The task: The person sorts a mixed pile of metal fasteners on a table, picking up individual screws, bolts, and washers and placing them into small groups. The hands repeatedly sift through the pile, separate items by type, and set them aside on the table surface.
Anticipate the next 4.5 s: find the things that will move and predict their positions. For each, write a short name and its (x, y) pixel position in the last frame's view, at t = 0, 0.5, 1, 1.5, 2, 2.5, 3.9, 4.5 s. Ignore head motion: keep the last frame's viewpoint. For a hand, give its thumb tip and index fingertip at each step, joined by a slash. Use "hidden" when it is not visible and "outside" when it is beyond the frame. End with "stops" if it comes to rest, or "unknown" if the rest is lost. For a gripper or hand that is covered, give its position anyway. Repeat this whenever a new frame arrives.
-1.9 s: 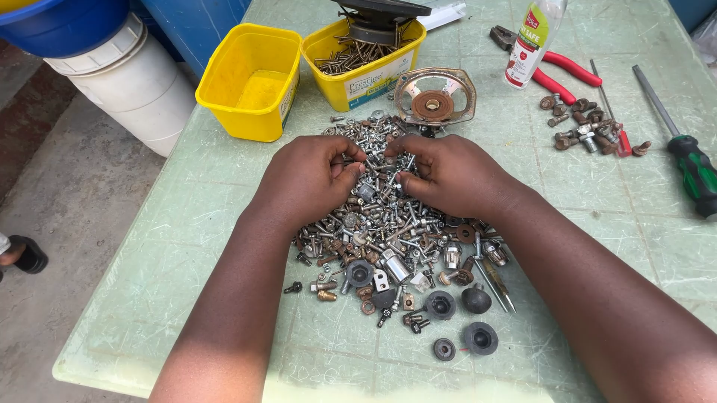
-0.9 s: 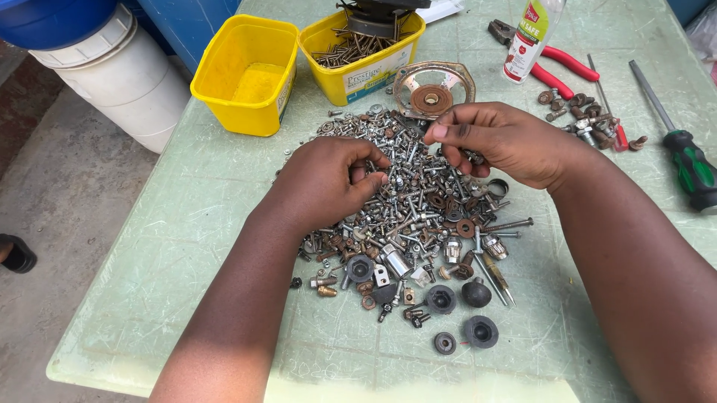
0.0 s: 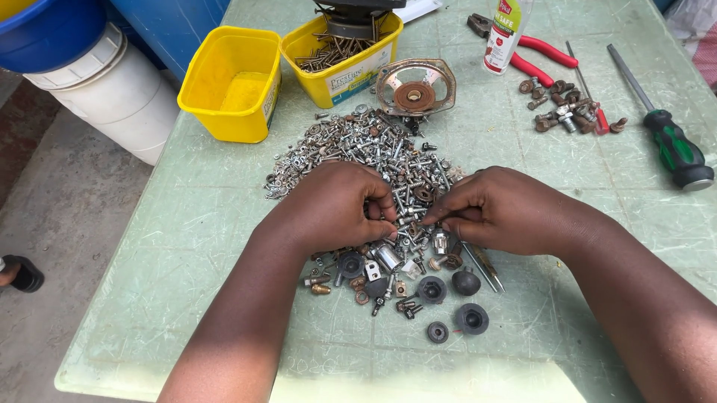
handful of short steel and rusty bolts: (469, 198) (447, 211) (453, 200) (443, 238) (470, 195) (438, 230) hidden (451, 225)
left hand: (393, 229)/(389, 223) (393, 219)/(393, 211) (415, 202)/(411, 198) (403, 195)/(404, 196) (401, 196)/(403, 194) (399, 196)/(402, 193) stops
right hand: (444, 227)/(425, 224) (430, 225)/(427, 226) (441, 172)/(427, 185) (428, 254)/(425, 247) (475, 176)/(456, 179) (427, 240)/(418, 230) (413, 257)/(406, 244) (421, 234)/(426, 244)

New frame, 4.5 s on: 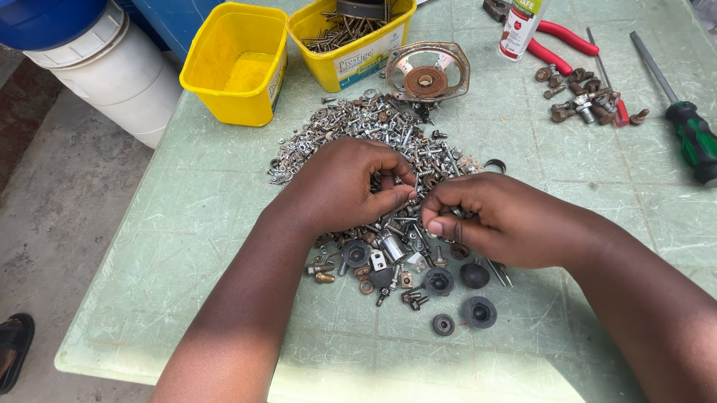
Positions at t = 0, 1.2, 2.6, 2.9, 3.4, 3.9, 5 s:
handful of short steel and rusty bolts: (462, 213) (468, 211) (449, 196) (449, 196) (452, 198) (453, 197) (563, 80)
left hand: (406, 186)/(411, 183) (417, 203)/(418, 192) (339, 194)/(329, 195) (355, 213)/(332, 204) (421, 207)/(414, 199) (419, 191)/(427, 197) (390, 149)/(390, 141)
right hand: (431, 221)/(435, 232) (432, 225)/(440, 233) (462, 123)/(428, 172) (462, 124)/(426, 172) (468, 121)/(414, 175) (475, 114)/(410, 178) (554, 86)/(549, 75)

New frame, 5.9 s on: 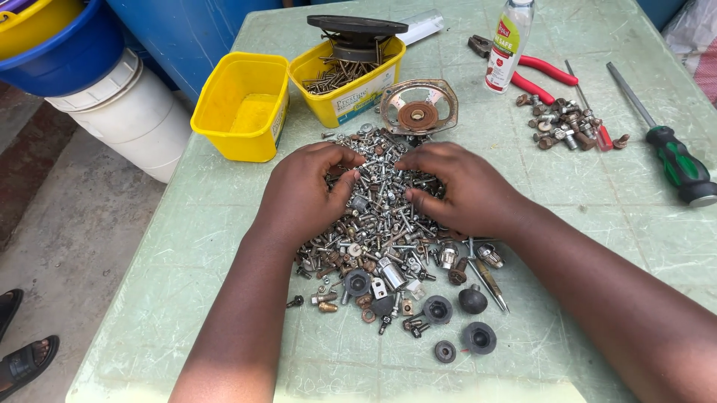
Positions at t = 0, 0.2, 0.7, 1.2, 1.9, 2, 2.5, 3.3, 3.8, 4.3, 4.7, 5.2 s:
bunch of bolts with a wide-washer bolt: hidden hidden hidden hidden (405, 174) (407, 173) (417, 178) (425, 196) (430, 208) stops
left hand: (353, 169)/(361, 162) (341, 173)/(345, 163) (325, 192)/(325, 186) (339, 219)/(324, 214) (330, 215)/(319, 219) (331, 217)/(320, 220) (322, 215)/(321, 213) (370, 186)/(372, 181) (338, 174)/(333, 171) (364, 189)/(366, 178) (311, 161)/(320, 168) (324, 192)/(326, 182)
right hand: (409, 187)/(395, 166) (406, 201)/(396, 182) (395, 201)/(395, 195) (397, 195)/(403, 196) (410, 166)/(406, 165) (414, 166)/(409, 165) (414, 165)/(405, 163) (398, 177)/(378, 188) (408, 160)/(394, 187) (412, 147)/(391, 193) stops

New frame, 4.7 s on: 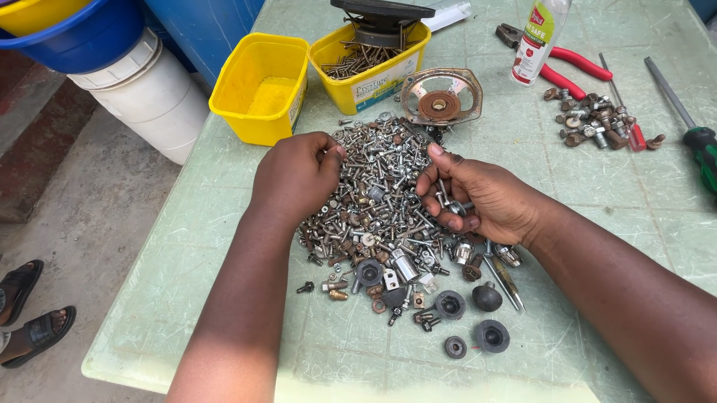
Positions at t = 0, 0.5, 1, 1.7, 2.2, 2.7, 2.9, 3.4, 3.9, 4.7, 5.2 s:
bunch of bolts with a wide-washer bolt: (451, 205) (451, 206) (450, 207) (453, 205) (450, 204) (450, 204) (453, 204) (585, 97) (598, 102) (629, 116) (629, 116)
left hand: (333, 150)/(340, 157) (344, 182)/(346, 172) (422, 183)/(427, 170) (381, 183)/(382, 164) (347, 171)/(357, 160) (399, 171)/(397, 168) (443, 198)/(441, 182) (422, 186)/(414, 175) (418, 180)/(418, 173) (385, 169)/(382, 162) (380, 176)/(376, 171)
right hand: (434, 142)/(419, 188) (437, 143)/(416, 189) (439, 135)/(408, 188) (440, 139)/(416, 192) (441, 139)/(416, 192) (450, 126)/(410, 184) (447, 134)/(427, 186) (601, 93)/(576, 93) (537, 118)/(533, 111) (427, 194)/(418, 172) (387, 272)/(379, 237)

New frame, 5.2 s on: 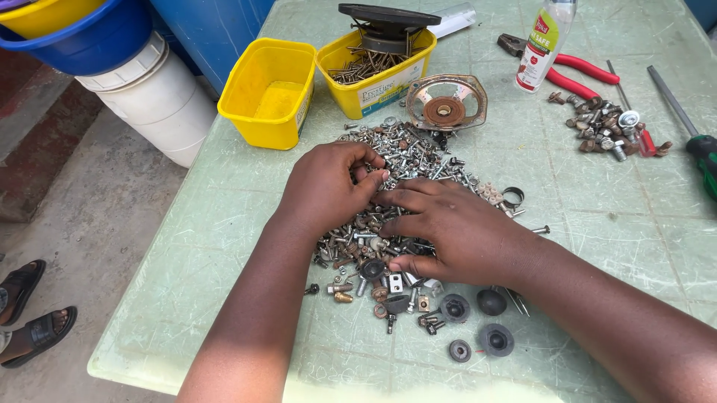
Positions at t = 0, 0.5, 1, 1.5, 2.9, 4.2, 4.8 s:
handful of dark rusty bolts: hidden hidden hidden (411, 181) hidden hidden (379, 182)
left hand: (383, 176)/(379, 170) (381, 200)/(380, 191) (381, 199)/(379, 193) (391, 194)/(422, 167) (385, 152)/(377, 174) (376, 140)/(390, 150) (389, 126)/(415, 178)
right hand: (389, 269)/(382, 235) (412, 247)/(415, 239) (393, 272)/(386, 266) (416, 186)/(417, 173) (406, 204)/(413, 200) (405, 204)/(397, 210) (419, 159)/(413, 152)

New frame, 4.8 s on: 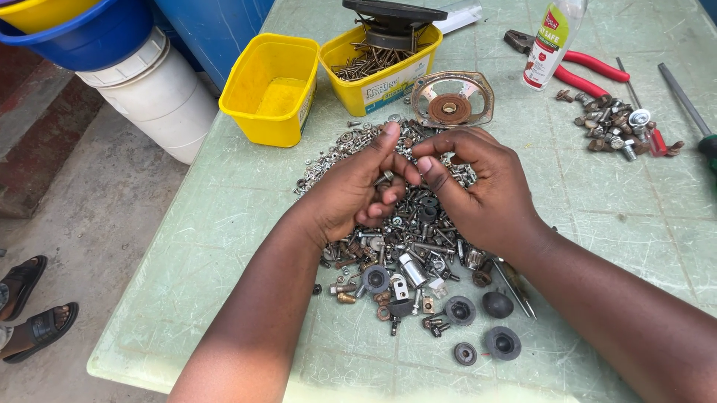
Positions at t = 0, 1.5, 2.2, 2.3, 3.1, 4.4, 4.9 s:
handful of dark rusty bolts: (383, 181) (358, 168) (355, 163) (358, 165) hidden (335, 155) (337, 156)
left hand: (394, 125)/(420, 178) (370, 138)/(383, 135) (361, 137)/(373, 128) (364, 142)/(375, 129) (374, 145)/(383, 131) (341, 120)/(353, 118) (344, 122)/(355, 118)
right hand: (424, 158)/(418, 151) (422, 161)/(410, 148) (405, 146)/(399, 138) (397, 141)/(391, 135) (387, 149)/(380, 141) (414, 174)/(407, 173) (409, 175)/(393, 168)

